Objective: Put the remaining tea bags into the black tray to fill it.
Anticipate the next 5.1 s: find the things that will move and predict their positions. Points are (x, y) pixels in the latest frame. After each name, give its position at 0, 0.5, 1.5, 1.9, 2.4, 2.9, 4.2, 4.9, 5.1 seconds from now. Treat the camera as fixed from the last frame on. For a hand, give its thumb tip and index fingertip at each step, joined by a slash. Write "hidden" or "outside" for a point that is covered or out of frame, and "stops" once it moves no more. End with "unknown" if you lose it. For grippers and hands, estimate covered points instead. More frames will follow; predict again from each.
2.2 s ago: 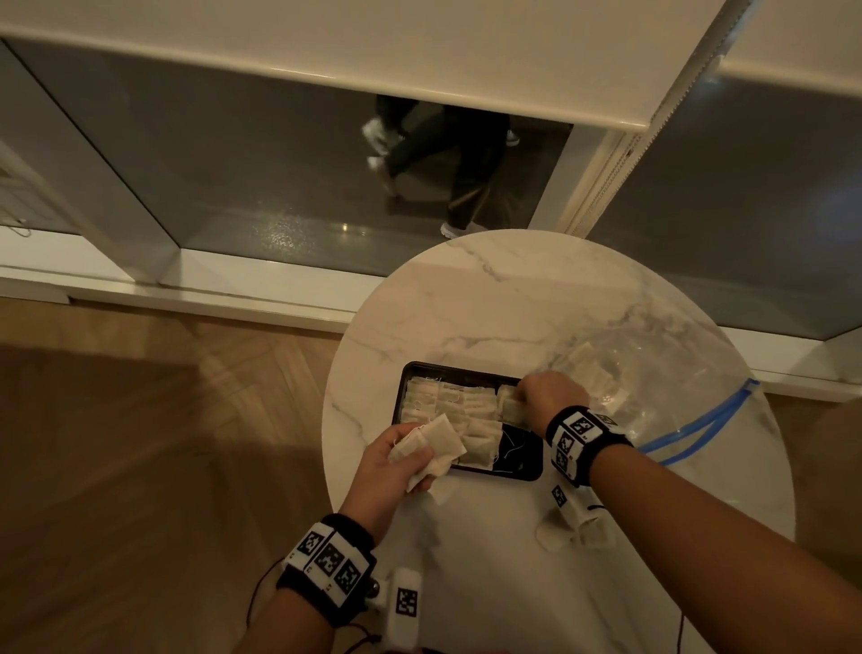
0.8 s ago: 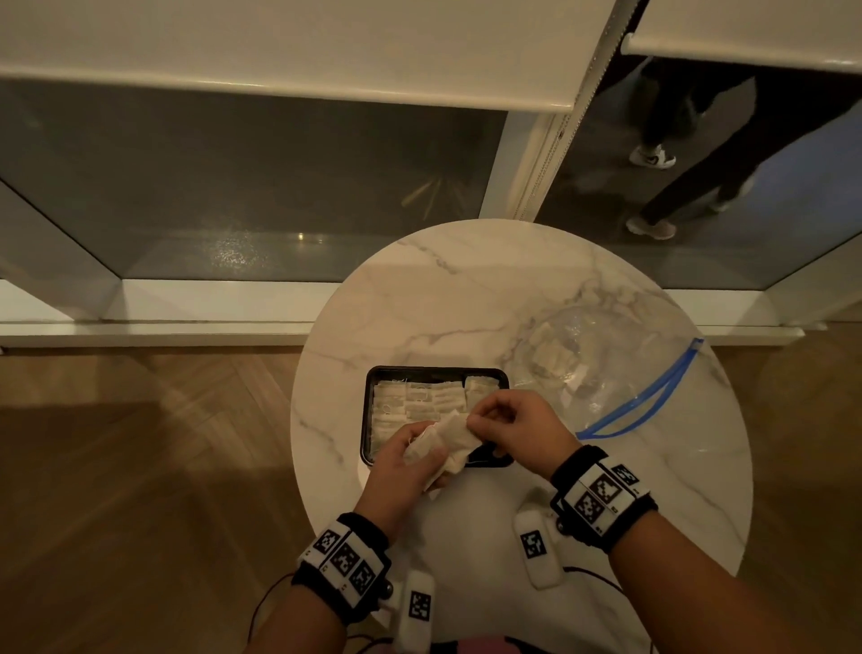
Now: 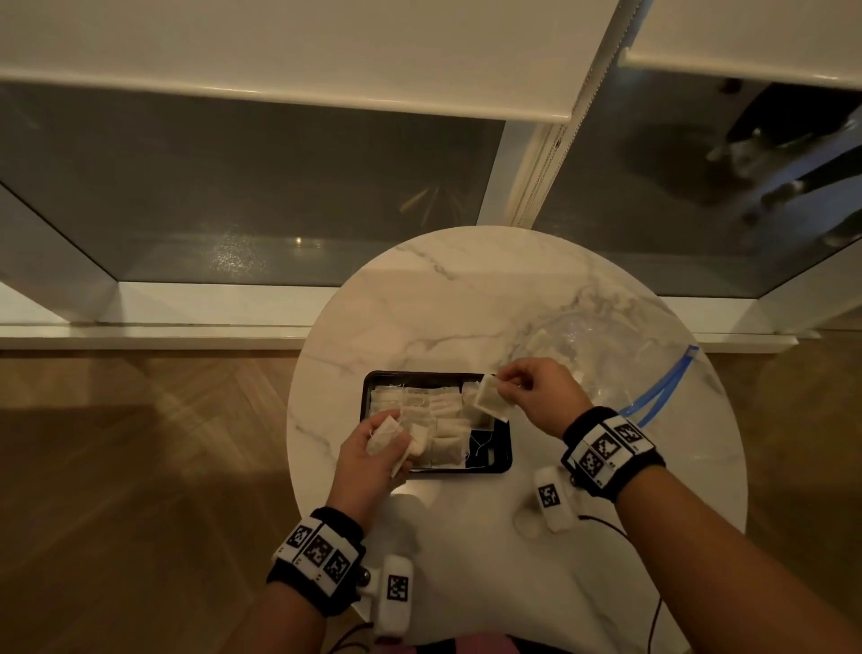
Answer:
small bunch of white tea bags: (396, 442) (377, 455) (399, 465) (438, 459) (445, 473) (416, 475) (403, 476) (462, 478) hidden
white tea bag: (493, 396) (480, 410) (481, 407) (484, 405) (484, 405) hidden hidden hidden hidden
white tea bag: hidden hidden hidden (455, 455) (445, 465) (481, 424) (480, 419) stops
left hand: (406, 434)/(404, 413) (387, 447)/(380, 422) (410, 461)/(403, 436) (449, 450)/(443, 436) (470, 484)/(462, 465) (416, 461)/(411, 455) (399, 465)/(397, 456) (452, 463)/(464, 456) (509, 448)/(523, 453)
right hand: (500, 386)/(497, 382) (493, 407)/(481, 408) (496, 397)/(488, 388) (458, 456)/(461, 435) (449, 469)/(449, 456) (497, 413)/(491, 404) (495, 416)/(488, 414) (545, 432)/(540, 423) (632, 453)/(626, 440)

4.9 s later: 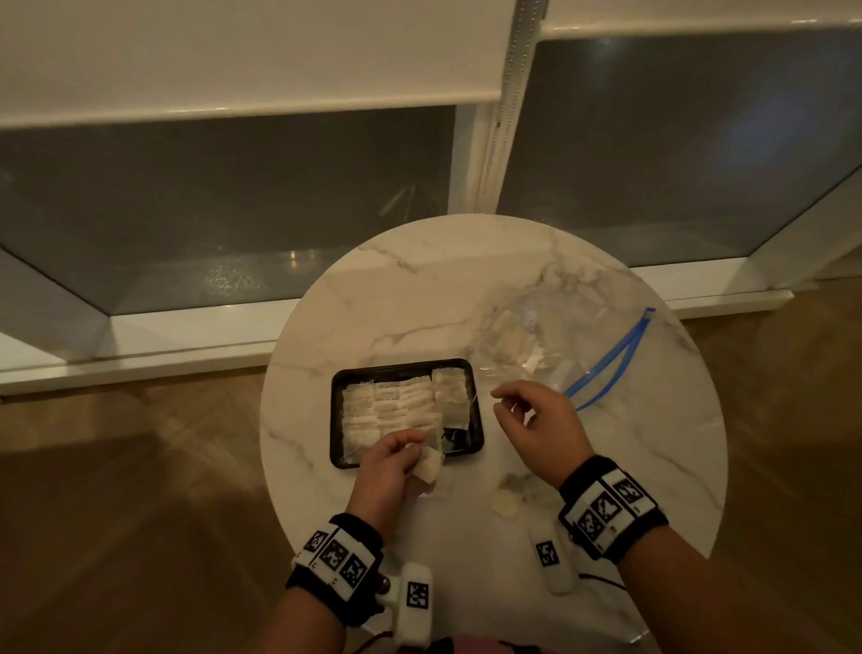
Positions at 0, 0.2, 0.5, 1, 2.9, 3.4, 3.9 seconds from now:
clear zip bag with blue seal: (562, 340) (562, 340) (576, 342) (592, 350) (645, 335) (626, 361) (611, 380)
large bunch of white tea bags: (516, 342) (516, 342) (516, 342) (516, 342) hidden (580, 329) (567, 350)
left hand: (416, 450)/(426, 441) (467, 428)/(482, 432) (600, 402)/(554, 383) (551, 350)/(537, 366) (657, 420)/(663, 392) (625, 296)/(556, 297) (601, 306)/(585, 330)
right hand: (500, 409)/(492, 400) (590, 420)/(581, 408) (593, 436)/(583, 417) (622, 418)/(632, 429) unknown

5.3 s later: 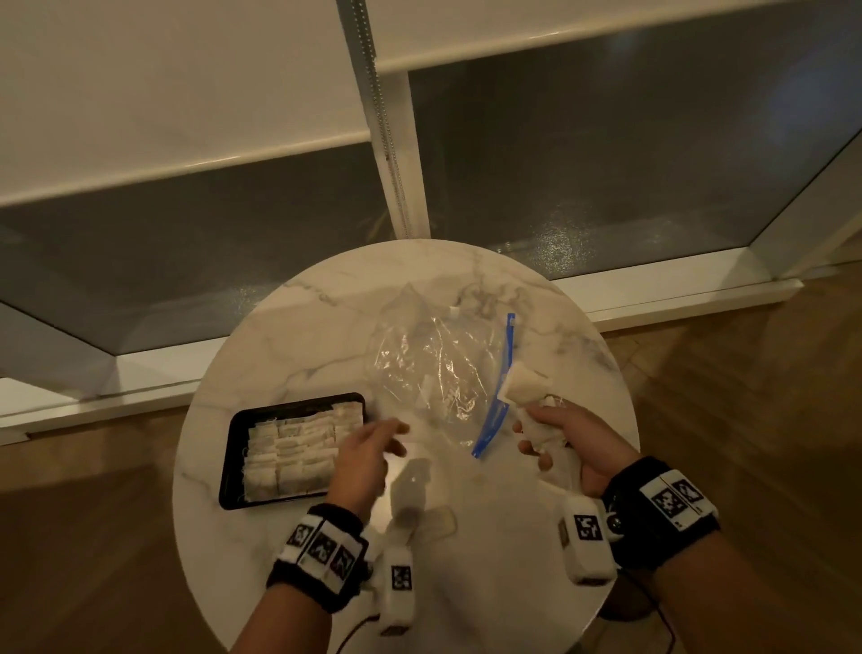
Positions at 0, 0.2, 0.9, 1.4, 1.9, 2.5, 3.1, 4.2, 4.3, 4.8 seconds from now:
large bunch of white tea bags: (533, 405) (469, 406) (329, 495) (272, 527) (241, 533) (203, 541) (204, 552) (199, 545) (199, 545) (188, 550)
white tea bag: (523, 384) (462, 386) (330, 458) (274, 478) (331, 442) (330, 447) (332, 457) (339, 452) (340, 451) (335, 459)
left hand: (392, 417)/(408, 428) (445, 455)/(459, 476) (304, 511)/(316, 524) (269, 532)/(277, 547) (235, 533)/(247, 545) (199, 542)/(213, 549) (195, 550)/(214, 556) (188, 547)/(209, 549) (186, 546)/(209, 546) (179, 552)/(200, 552)
right hand: (528, 406)/(516, 408) (460, 409)/(451, 408) (331, 473)/(321, 474) (277, 492)/(268, 498) (330, 457)/(342, 469) (342, 448)/(340, 441) (331, 457)/(345, 445) (350, 440)/(352, 435) (352, 439)/(352, 433) (346, 441)/(343, 433)

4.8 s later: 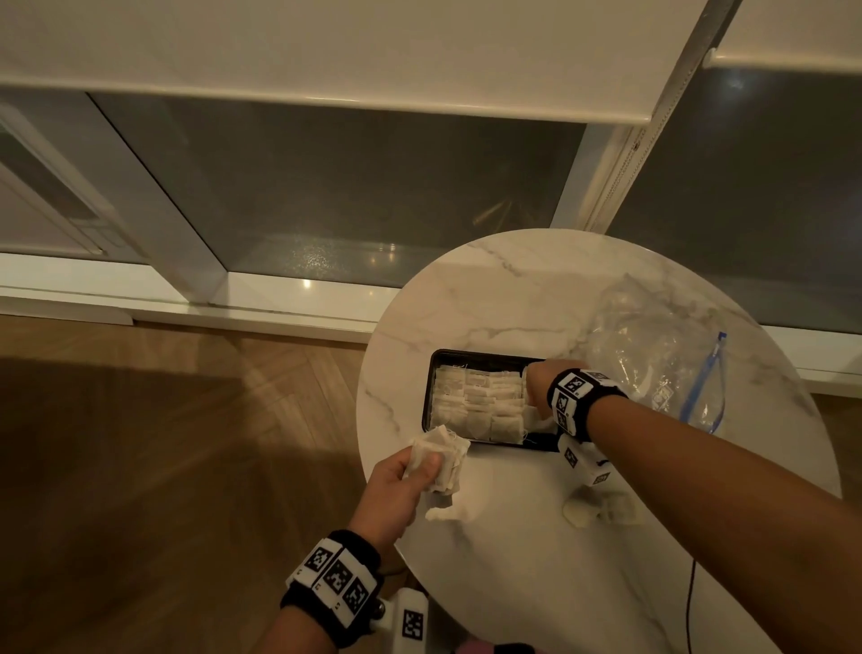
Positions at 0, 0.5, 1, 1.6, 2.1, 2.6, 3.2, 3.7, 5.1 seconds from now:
large bunch of white tea bags: (440, 457) (448, 451) (474, 450) (450, 444) (445, 452) (460, 457) (483, 462) (480, 457) (382, 443)
white tea bag: hidden hidden (472, 437) (544, 393) (539, 425) (539, 423) hidden hidden hidden
white tea bag: hidden hidden hidden hidden hidden hidden (474, 439) (468, 432) (449, 416)
left hand: (435, 456)/(448, 463) (439, 445)/(453, 456) (465, 427)/(481, 453) (430, 425)/(454, 444) (424, 436)/(449, 449) (452, 461)/(464, 456) (478, 454)/(458, 415) (489, 446)/(495, 438) (386, 428)/(393, 433)
right hand: (545, 404)/(542, 396) (487, 382)/(492, 387) (476, 434)/(479, 432) (558, 389)/(555, 382) (548, 416)/(541, 414) (537, 398)/(535, 394) (484, 432)/(488, 424) (472, 422)/(473, 418) (460, 419)/(459, 411)

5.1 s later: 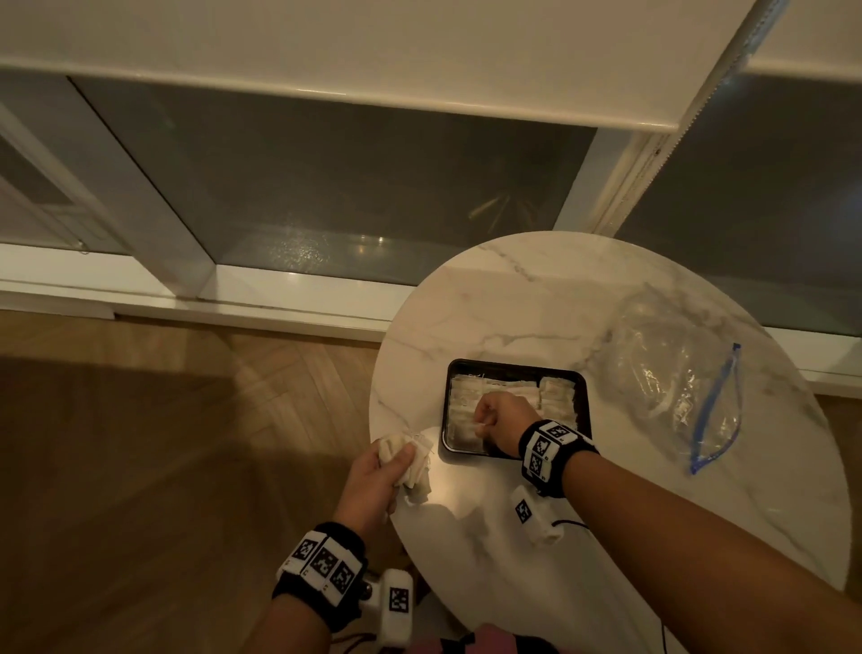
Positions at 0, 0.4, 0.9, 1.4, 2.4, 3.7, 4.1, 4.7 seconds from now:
large bunch of white tea bags: (405, 463) (412, 461) (461, 464) (486, 464) (450, 461) (478, 462) (477, 466) (462, 461)
white tea bag: hidden hidden hidden (500, 457) (567, 426) (567, 432) (567, 432) hidden
white tea bag: hidden hidden hidden hidden hidden (492, 467) (489, 468) (539, 413)
left hand: (410, 446)/(416, 451) (414, 448)/(418, 449) (467, 453)/(467, 453) (492, 462)/(490, 458) (453, 447)/(454, 449) (484, 456)/(495, 456) (481, 456)/(489, 455) (464, 453)/(473, 448)
right hand: (480, 432)/(479, 425) (471, 436)/(472, 429) (472, 451)/(477, 452) (509, 467)/(505, 464) (585, 418)/(574, 414) (487, 480)/(500, 467) (492, 464)/(502, 464) (556, 414)/(552, 397)

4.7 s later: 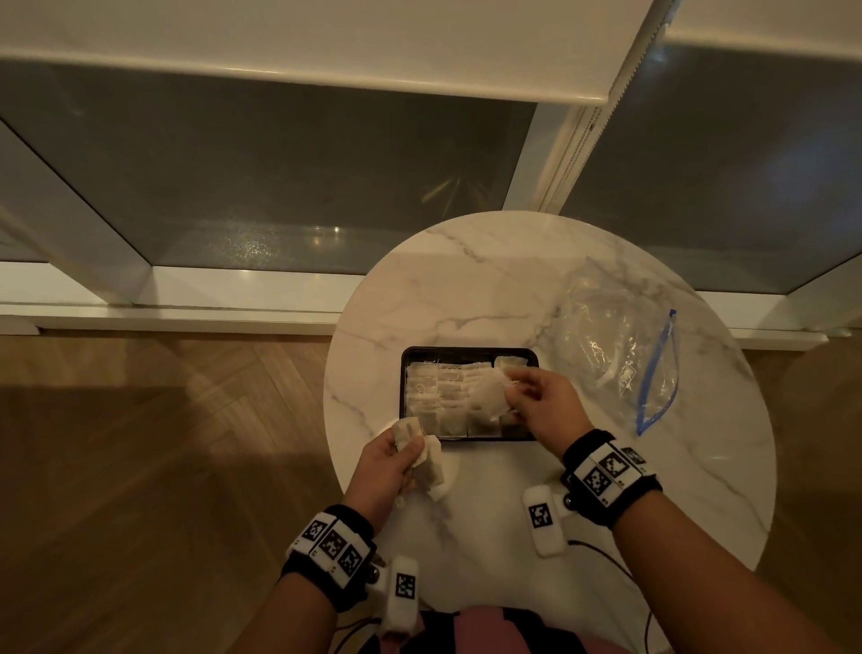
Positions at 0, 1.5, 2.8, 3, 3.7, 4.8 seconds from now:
large bunch of white tea bags: (419, 449) (400, 459) (472, 446) (460, 450) (428, 463) (454, 448)
white tea bag: (490, 394) (453, 421) stops
white tea bag: hidden hidden (547, 421) (533, 415) (519, 420) (525, 414)
left hand: (420, 441)/(429, 435) (398, 450)/(406, 445) (474, 438)/(480, 442) (461, 441)/(469, 443) (429, 451)/(438, 456) (454, 453)/(455, 449)
right hand: (507, 393)/(502, 377) (462, 417)/(460, 409) (548, 411)/(540, 404) (531, 408)/(527, 405) (528, 413)/(532, 419) (479, 447)/(478, 445)

